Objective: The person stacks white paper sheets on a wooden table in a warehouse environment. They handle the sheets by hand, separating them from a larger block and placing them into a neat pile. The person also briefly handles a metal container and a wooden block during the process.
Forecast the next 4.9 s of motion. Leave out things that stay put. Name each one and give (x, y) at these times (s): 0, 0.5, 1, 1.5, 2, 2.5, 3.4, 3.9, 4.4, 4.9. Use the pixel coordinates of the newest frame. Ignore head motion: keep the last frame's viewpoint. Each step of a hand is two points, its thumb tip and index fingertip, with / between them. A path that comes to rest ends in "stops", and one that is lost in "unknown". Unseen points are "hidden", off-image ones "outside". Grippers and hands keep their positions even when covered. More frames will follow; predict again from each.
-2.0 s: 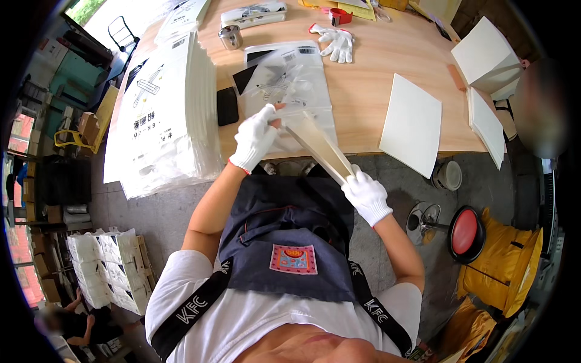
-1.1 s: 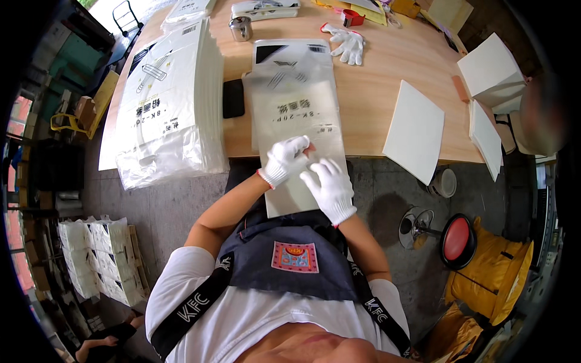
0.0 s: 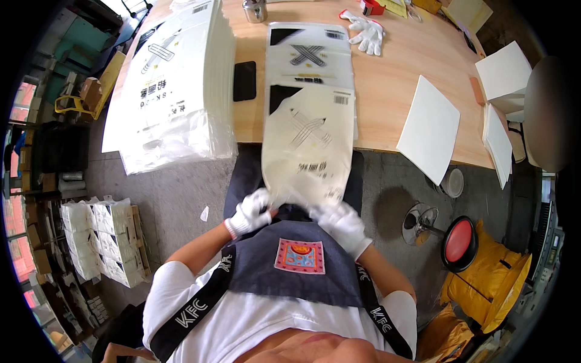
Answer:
thin bundle of white paper sheets: (309, 145) (306, 121) (192, 62) (168, 64) stops
clear printed plastic bag: (308, 150) (305, 133) (194, 81) (165, 79) stops
thin bundle of white paper sheets: (429, 129) (429, 129) (429, 129) (429, 129) (429, 129) (429, 129) (429, 129) (428, 134) (381, 158) (379, 154)
clear printed plastic bag: (310, 73) (310, 73) (310, 73) (310, 73) (310, 73) (314, 78) (308, 89) stops
left hand: (268, 207)/(266, 204) (258, 172)/(253, 171) (124, 145)/(129, 150) (197, 159)/(198, 158) (309, 119)/(306, 118) (305, 79)/(305, 75) (304, 105)/(296, 72) (362, 157)/(360, 157) (352, 155)/(350, 145) (329, 144)/(333, 119)
right hand: (326, 214)/(325, 213) (354, 169)/(352, 167) (253, 117)/(253, 125) (236, 162)/(253, 170) (299, 180)/(299, 187) (315, 102)/(319, 103) (342, 145)/(347, 130) (411, 163)/(415, 147) (399, 173)/(396, 165) (373, 182)/(376, 175)

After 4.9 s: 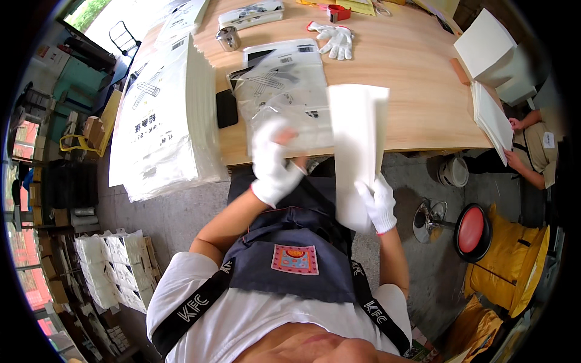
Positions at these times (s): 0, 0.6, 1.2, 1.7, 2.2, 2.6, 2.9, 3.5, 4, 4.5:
thin bundle of white paper sheets: (357, 154) (320, 152) (294, 142) (290, 167) (291, 137) (295, 144) (241, 118) (154, 105) stops
clear printed plastic bag: (281, 102) (315, 123) (296, 125) (295, 170) (295, 152) (298, 158) (248, 140) (154, 119) (152, 114) (152, 114)
left hand: (303, 154)/(296, 129) (306, 187)/(314, 190) (303, 184)/(304, 182) (255, 229)/(251, 229) (249, 216)/(247, 210) (261, 190)/(252, 180) (194, 175)/(183, 143) (121, 151)/(108, 137) (174, 302)/(234, 260) outside/(399, 332)
right hand: (358, 183)/(361, 176) (330, 147)/(323, 146) (314, 188)/(321, 172) (332, 230)/(339, 228) (337, 221)/(341, 221) (339, 181)/(340, 178) (282, 166)/(280, 157) (206, 142)/(216, 146) (280, 181)/(278, 189) (327, 209)/(323, 210)

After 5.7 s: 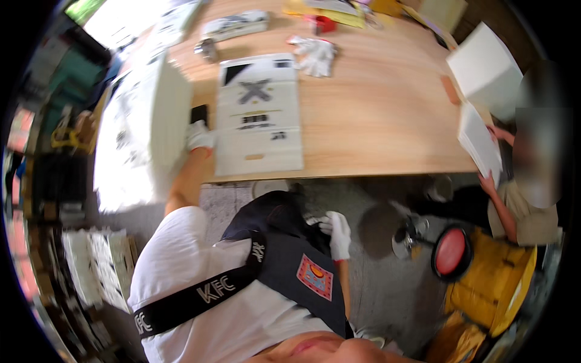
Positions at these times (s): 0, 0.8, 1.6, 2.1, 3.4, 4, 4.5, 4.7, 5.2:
black smartphone: (199, 119) (258, 105) (370, 114) (413, 82) (424, 71) stops
stainless steel mug: (208, 51) (208, 51) (198, 66) (199, 63) (367, 131) (426, 290) (449, 340) (462, 349) hidden
round steel mug lid: (205, 45) (205, 45) (195, 62) (196, 57) (394, 112) (459, 323) outside (461, 360) hidden
left hand: (213, 131)/(199, 122) (248, 122)/(249, 111) (201, 76)/(199, 78) (197, 73)/(201, 73) (344, 133)/(333, 143) (413, 277)/(398, 275) (437, 329)/(429, 322) (449, 342)/(443, 335) outside
right hand: (334, 214)/(328, 215) (311, 134)/(302, 137) (372, 131)/(374, 137) (415, 99)/(421, 91) (369, 127)/(380, 122) (439, 308)/(441, 306) (443, 361)/(446, 354) (451, 354)/(453, 346) (450, 337)/(447, 327)

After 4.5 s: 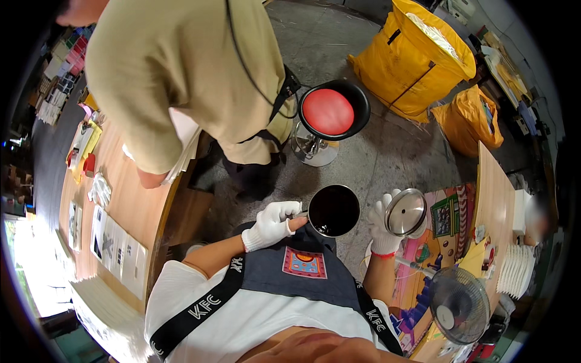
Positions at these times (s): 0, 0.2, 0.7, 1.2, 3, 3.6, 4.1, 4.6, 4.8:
stainless steel mug: (333, 211) (375, 193) (507, 167) (535, 205) (249, 88) (205, 66) (137, 84) (117, 102) (116, 101)
round steel mug lid: (406, 212) (422, 182) hidden hidden (243, 81) (201, 62) (133, 80) (114, 99) (112, 98)
left hand: (307, 220)/(297, 223) (337, 212)/(320, 215) (449, 240)/(424, 241) (460, 297)/(451, 300) (255, 106)/(254, 118) (209, 80)/(216, 88) (135, 96)/(143, 97) (116, 110)/(121, 109) (116, 109)/(120, 109)
right hand: (409, 205)/(399, 199) (418, 182)/(404, 178) (405, 167)/(391, 165) (388, 162)/(374, 162) (250, 91)/(250, 87) (217, 54)/(212, 56) (223, 62)/(220, 60) (230, 64)/(224, 62) (230, 63)/(224, 61)

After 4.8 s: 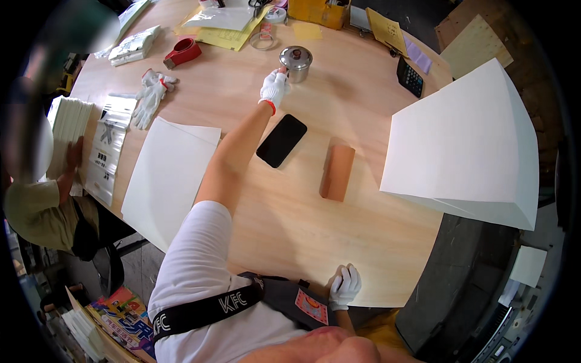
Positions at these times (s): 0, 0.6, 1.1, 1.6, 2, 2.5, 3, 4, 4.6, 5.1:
black smartphone: (281, 141) (284, 134) (282, 117) (272, 115) stops
brown wood-look glasses case: (338, 172) (338, 172) (338, 172) (339, 168) (317, 220) (308, 243) (302, 245) (304, 142) (304, 155) (304, 155)
wire-frame eyeglasses: hidden hidden hidden hidden hidden hidden (310, 237) (328, 262) (326, 280) (318, 287)
left hand: (282, 67)/(286, 74) (290, 149)/(284, 125) (284, 128)/(282, 107) (303, 183)/(300, 165) (312, 208)/(320, 205) (299, 221)/(307, 217) (297, 234)/(305, 226) (312, 151)/(307, 141) (315, 269)/(318, 267) (307, 262)/(308, 259)
right hand: (340, 277)/(345, 269) (341, 274)/(345, 265) (345, 255)/(351, 246) (325, 178)/(351, 160) (315, 229)/(332, 208) (338, 246)/(340, 236) (311, 248)/(317, 246) (333, 268)/(330, 262) (331, 273)/(327, 276) (351, 294)/(348, 290)

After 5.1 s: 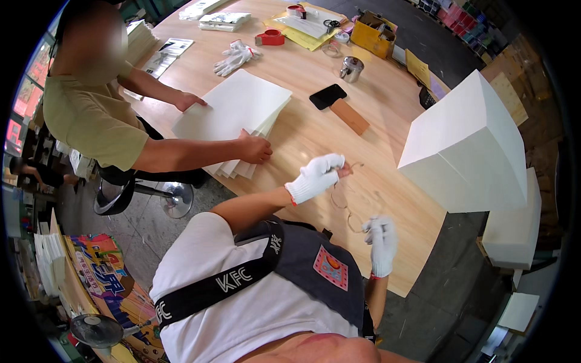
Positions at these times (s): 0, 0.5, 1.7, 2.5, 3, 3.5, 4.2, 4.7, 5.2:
brown wood-look glasses case: (350, 117) (350, 117) (350, 117) (350, 117) (354, 118) (363, 129) (385, 140) stops
wire-frame eyeglasses: (349, 207) (395, 251) hidden hidden hidden hidden hidden hidden hidden
tall block of white paper: (468, 147) (468, 147) (468, 147) (468, 147) (468, 147) (468, 147) (468, 147) (468, 146) (455, 139)
left hand: (346, 172)/(346, 173) (302, 252)/(309, 215) (239, 248)/(250, 216) (332, 178)/(342, 160) (360, 137)/(362, 124) (350, 145)/(358, 139) (386, 138)/(387, 133) (399, 117)/(404, 120) (390, 129)/(391, 129)
right hand: (376, 222)/(372, 221) (431, 302)/(428, 292) (460, 295)/(459, 280) (374, 221)/(375, 216) (367, 255)/(376, 250) (365, 258)/(374, 253) (403, 250)/(404, 244) (492, 197)/(487, 188) (475, 180)/(469, 174)

